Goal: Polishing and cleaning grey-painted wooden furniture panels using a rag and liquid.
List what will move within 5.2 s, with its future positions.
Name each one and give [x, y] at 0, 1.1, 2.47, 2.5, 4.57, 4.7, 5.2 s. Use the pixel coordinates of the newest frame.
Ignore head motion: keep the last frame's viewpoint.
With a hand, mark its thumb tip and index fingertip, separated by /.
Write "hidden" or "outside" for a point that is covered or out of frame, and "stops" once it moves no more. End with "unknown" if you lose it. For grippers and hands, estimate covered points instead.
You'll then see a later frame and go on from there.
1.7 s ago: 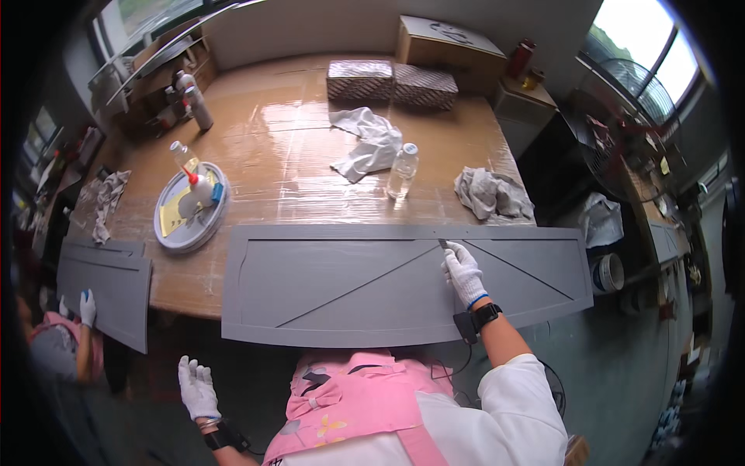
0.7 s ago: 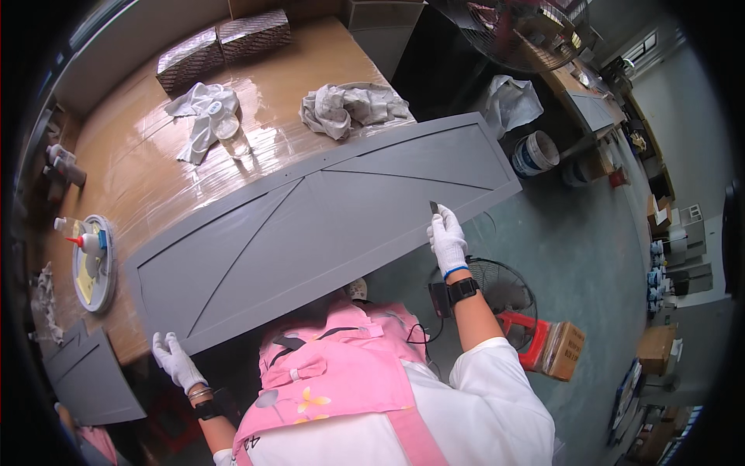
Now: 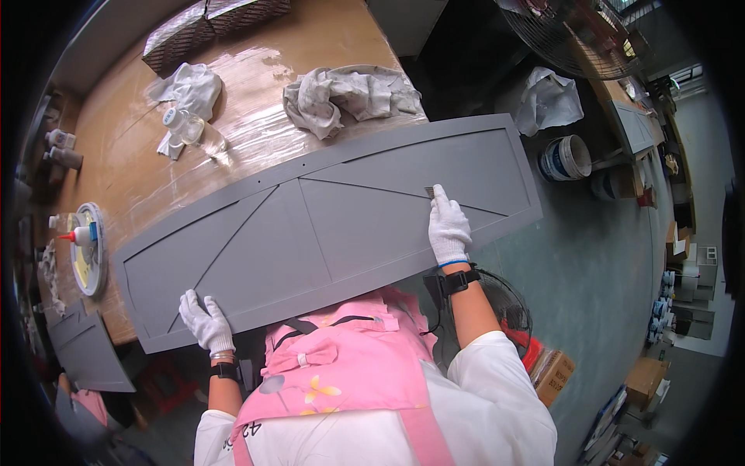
small metal scraper blade: [431, 193] [423, 199] [447, 181] [450, 178] hidden hidden hidden
left hand: [207, 300]/[189, 291] [208, 300]/[190, 293] [209, 299]/[190, 292] [208, 299]/[190, 293] [220, 288]/[199, 284] stops
right hand: [434, 204]/[439, 187] [429, 210]/[429, 192] [445, 191]/[444, 186] [446, 189]/[443, 188] [411, 148]/[412, 157] stops

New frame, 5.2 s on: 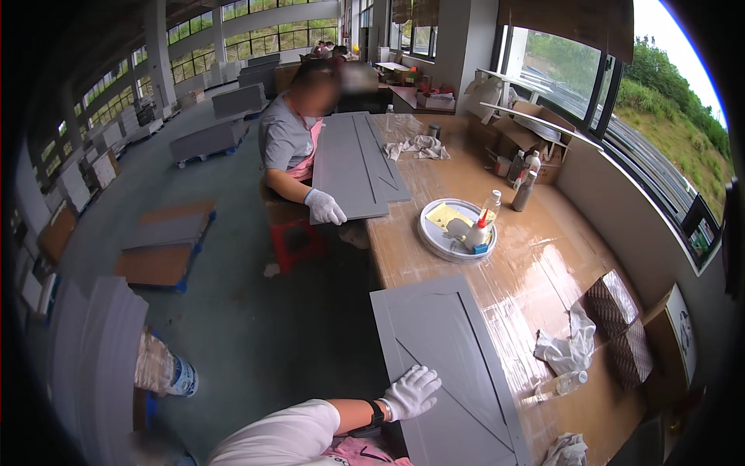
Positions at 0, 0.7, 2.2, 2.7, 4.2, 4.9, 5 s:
left hand: [433, 401]/[438, 380] [433, 400]/[438, 380] [434, 401]/[439, 380] [433, 401]/[437, 380] [418, 383]/[428, 367] stops

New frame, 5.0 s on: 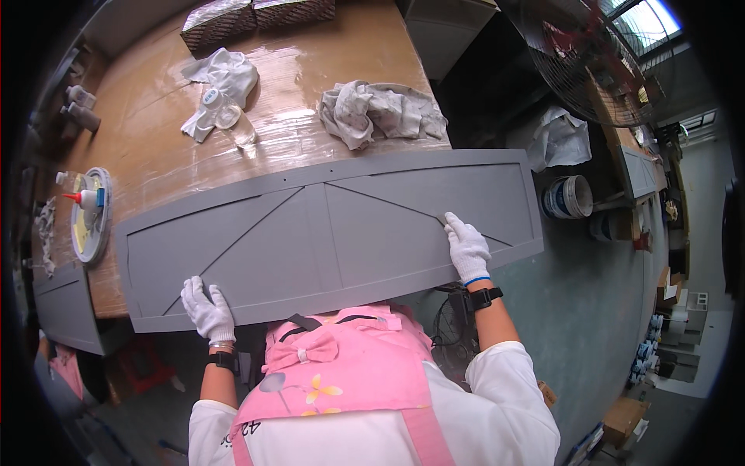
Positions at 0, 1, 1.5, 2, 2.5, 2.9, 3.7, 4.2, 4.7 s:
small metal scraper blade: [442, 220] [442, 217] [441, 217] [437, 218] [438, 217] [440, 218] [416, 178] [409, 176] [465, 212]
right hand: [447, 229]/[447, 214] [449, 227]/[447, 213] [450, 228]/[447, 214] [449, 228]/[445, 213] [450, 228]/[445, 214] [447, 228]/[444, 213] [417, 193]/[413, 193] [413, 187]/[410, 187] [462, 220]/[463, 223]

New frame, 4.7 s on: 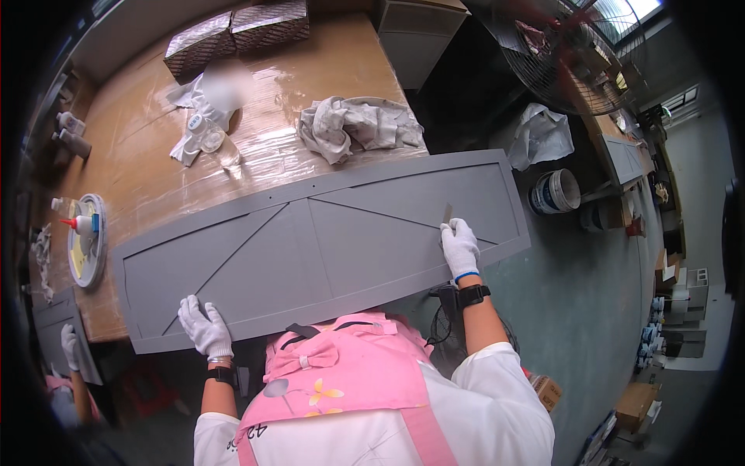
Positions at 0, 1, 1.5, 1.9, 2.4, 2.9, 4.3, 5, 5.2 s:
small metal scraper blade: [448, 216] [417, 205] [428, 202] [457, 198] [425, 200] [353, 226] [220, 218] [174, 175] [128, 215]
left hand: [208, 306]/[191, 297] [207, 307]/[191, 297] [207, 306]/[191, 297] [208, 306]/[191, 296] [207, 307]/[191, 297] [214, 306]/[194, 297] [152, 351]/[134, 340] [133, 372]/[126, 363] [126, 359]/[118, 345]
right hand: [445, 223]/[447, 226] [424, 214]/[429, 213] [427, 210]/[432, 211] [455, 202]/[449, 204] [420, 212]/[416, 211] [357, 231]/[354, 237] [225, 211]/[225, 219] [173, 159]/[176, 160] [85, 240]/[88, 243]

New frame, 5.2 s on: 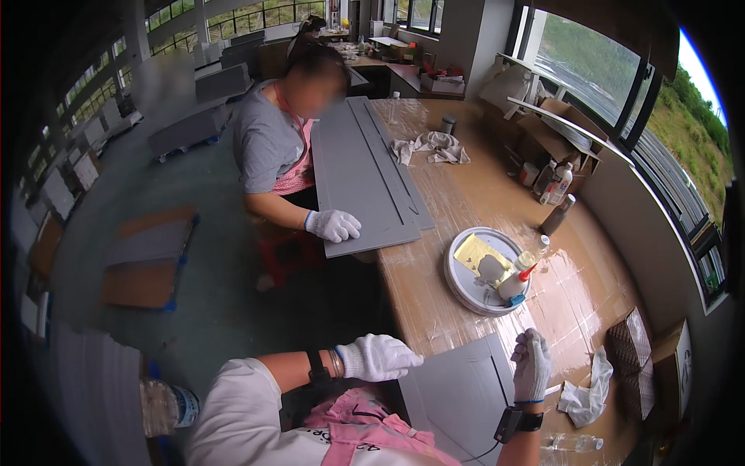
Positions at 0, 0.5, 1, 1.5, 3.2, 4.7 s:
left hand: [403, 371]/[416, 359] [432, 371]/[445, 361] [435, 383]/[448, 370] [437, 401]/[453, 387] [363, 369]/[376, 347] [402, 451]/[439, 449]
right hand: [535, 339]/[528, 336] [361, 292]/[338, 288] [358, 272]/[338, 268] [392, 257]/[372, 254] [483, 414]/[500, 403] outside

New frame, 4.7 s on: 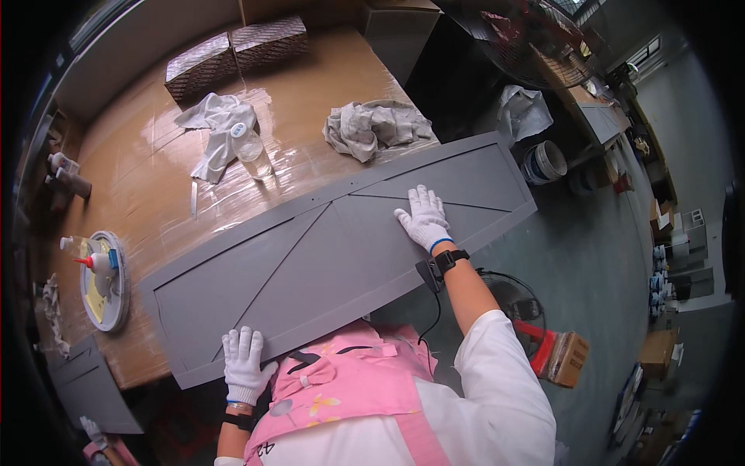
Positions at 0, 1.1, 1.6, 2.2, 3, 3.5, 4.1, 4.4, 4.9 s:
long grey wooden panel: [343, 259] [359, 247] [347, 247] [342, 251] [326, 237] [314, 266] [332, 277] [357, 267] [359, 256]
left hand: [271, 367]/[257, 335] [241, 357]/[243, 324] [247, 351]/[247, 326] [249, 351]/[247, 330] [234, 344]/[232, 328] [275, 386]/[265, 365] [215, 359]/[198, 338] [220, 291]/[210, 266] [228, 265]/[221, 247]
right hand: [398, 211]/[413, 190] [499, 228]/[489, 229] [505, 220]/[498, 224] [507, 216]/[502, 219] [493, 203]/[480, 198] [402, 207]/[405, 196] [474, 232]/[437, 222] [458, 273]/[441, 270] [438, 277]/[437, 273]

